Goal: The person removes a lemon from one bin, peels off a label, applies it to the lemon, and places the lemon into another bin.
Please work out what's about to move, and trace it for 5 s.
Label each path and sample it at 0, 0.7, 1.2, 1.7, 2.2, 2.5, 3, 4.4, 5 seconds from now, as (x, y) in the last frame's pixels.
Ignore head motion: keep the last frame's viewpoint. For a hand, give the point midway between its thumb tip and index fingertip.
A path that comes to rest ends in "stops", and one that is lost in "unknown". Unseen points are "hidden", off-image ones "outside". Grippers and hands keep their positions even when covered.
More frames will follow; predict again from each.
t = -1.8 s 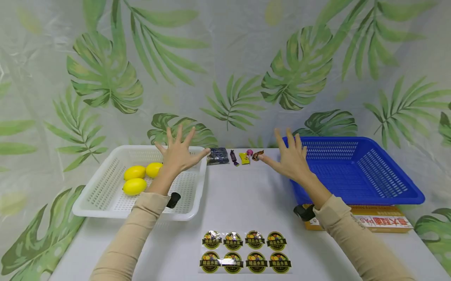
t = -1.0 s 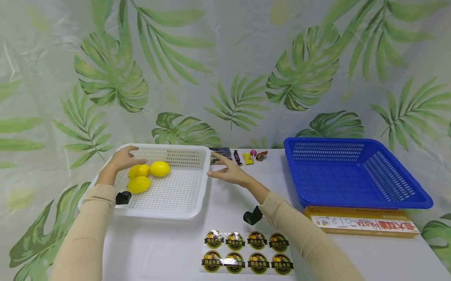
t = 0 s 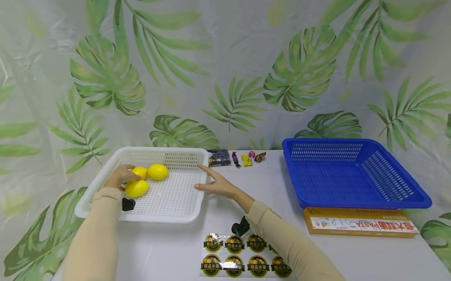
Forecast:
yellow lemon: (139, 173) (139, 176) (146, 154) (182, 158) (231, 180) (249, 188) (249, 194) (247, 198) (247, 198)
yellow lemon: (137, 188) (136, 196) (133, 206) stops
left hand: (141, 173) (144, 174) (153, 153) (188, 158) (237, 180) (253, 188) (253, 194) (238, 241) (240, 230)
right hand: (201, 174) (201, 174) (210, 174) (240, 189) (255, 218) (256, 233) (258, 238) (262, 242) (263, 235)

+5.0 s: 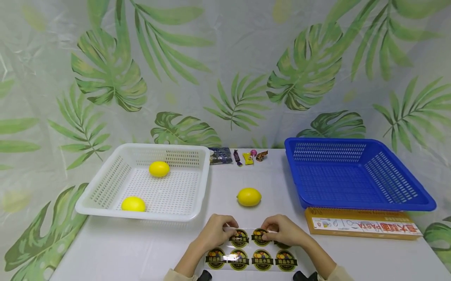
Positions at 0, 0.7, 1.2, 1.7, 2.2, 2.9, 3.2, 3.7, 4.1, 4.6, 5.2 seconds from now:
yellow lemon: (249, 197) (249, 197) (249, 197) (249, 197) (249, 197) (248, 196) (250, 179) (254, 172) (250, 167) stops
sheet of round stickers: (250, 248) (249, 240) (257, 240) (266, 245) stops
round black and gold sticker: hidden (218, 232) (225, 227) (235, 232) (237, 212) (241, 187) (245, 177) (250, 173) (247, 168) (247, 167) (250, 170)
round black and gold sticker: (261, 237) (260, 228) (267, 229) (276, 237) stops
left hand: (241, 229) (234, 219) (235, 221) (242, 226) (238, 207) (240, 180) (245, 169) (251, 164) (255, 162) (253, 165) (249, 161)
right hand: (264, 234) (271, 226) (268, 225) (259, 225) (262, 220) (251, 194) (251, 180) (252, 172) stops

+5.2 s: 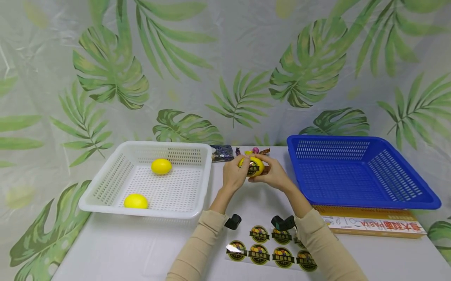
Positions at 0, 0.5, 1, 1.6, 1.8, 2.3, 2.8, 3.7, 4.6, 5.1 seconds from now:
yellow lemon: (252, 166) (254, 168) (253, 162) (258, 166) (263, 167) (297, 162) (327, 143) (308, 154) (306, 160) (305, 160)
round black and gold sticker: (252, 168) (254, 168) (251, 164) (257, 166) (262, 167) (298, 161) (328, 141) (307, 151) (303, 156) (303, 156)
left hand: (251, 159) (247, 163) (259, 160) (251, 161) (246, 164) (270, 175) (302, 167) stops
right hand: (253, 167) (254, 169) (254, 165) (258, 168) (264, 169) (297, 163) (327, 145) (310, 156) (310, 166) (324, 150)

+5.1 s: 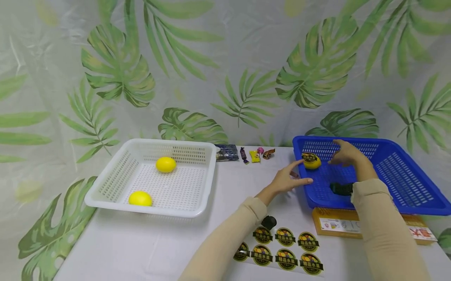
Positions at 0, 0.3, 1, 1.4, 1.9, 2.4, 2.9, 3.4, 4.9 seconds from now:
yellow lemon: (166, 165) (166, 165) (166, 165) (166, 165) (166, 165) (166, 165) (166, 165) (168, 165) (213, 168)
left hand: (307, 169) (295, 168) (236, 162) (185, 158) (155, 157) (161, 153) (172, 162) (173, 163) (218, 168)
right hand: (331, 152) (328, 149) (275, 163) (236, 168) (212, 175) (210, 175) (210, 175) (210, 174) (270, 219)

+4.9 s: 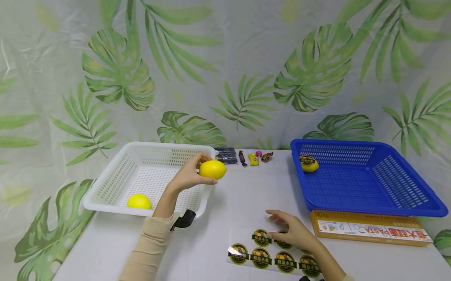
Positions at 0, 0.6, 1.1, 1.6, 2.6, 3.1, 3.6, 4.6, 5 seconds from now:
yellow lemon: (212, 170) (250, 187) (253, 201) (252, 201) (251, 200) (251, 200) (251, 200) (251, 198) (254, 192)
sheet of round stickers: (272, 249) (273, 251) (275, 251) (277, 251) (263, 242) (262, 239) (263, 242) (263, 246) (263, 246)
round black and gold sticker: (283, 241) (283, 240) (284, 240) (289, 242) (275, 232) (273, 229) (273, 223) (242, 188) (244, 185)
left hand: (217, 170) (254, 187) (255, 202) (256, 200) (270, 223) (269, 221) (272, 216) (240, 181) (242, 176)
right hand: (268, 221) (273, 239) (282, 240) (288, 240) (280, 225) (284, 227) (284, 229) (253, 196) (256, 190)

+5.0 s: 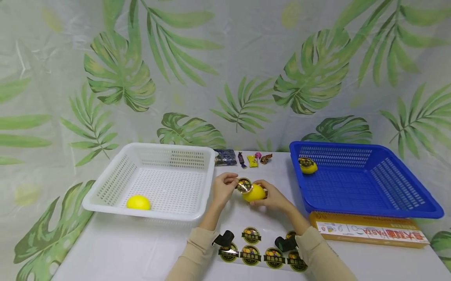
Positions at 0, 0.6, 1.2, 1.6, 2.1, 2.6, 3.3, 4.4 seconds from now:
yellow lemon: (254, 193) (255, 172) (254, 172) (255, 176) (255, 177) (255, 179) (259, 181) (332, 157)
round black and gold sticker: (244, 186) (256, 172) (255, 173) (254, 175) (255, 176) (255, 178) (261, 181) (339, 156)
left hand: (241, 177) (251, 162) (256, 165) (259, 174) (261, 175) (260, 174) (253, 172) (304, 178)
right hand: (255, 191) (254, 171) (254, 173) (254, 177) (254, 180) (254, 181) (258, 181) (332, 159)

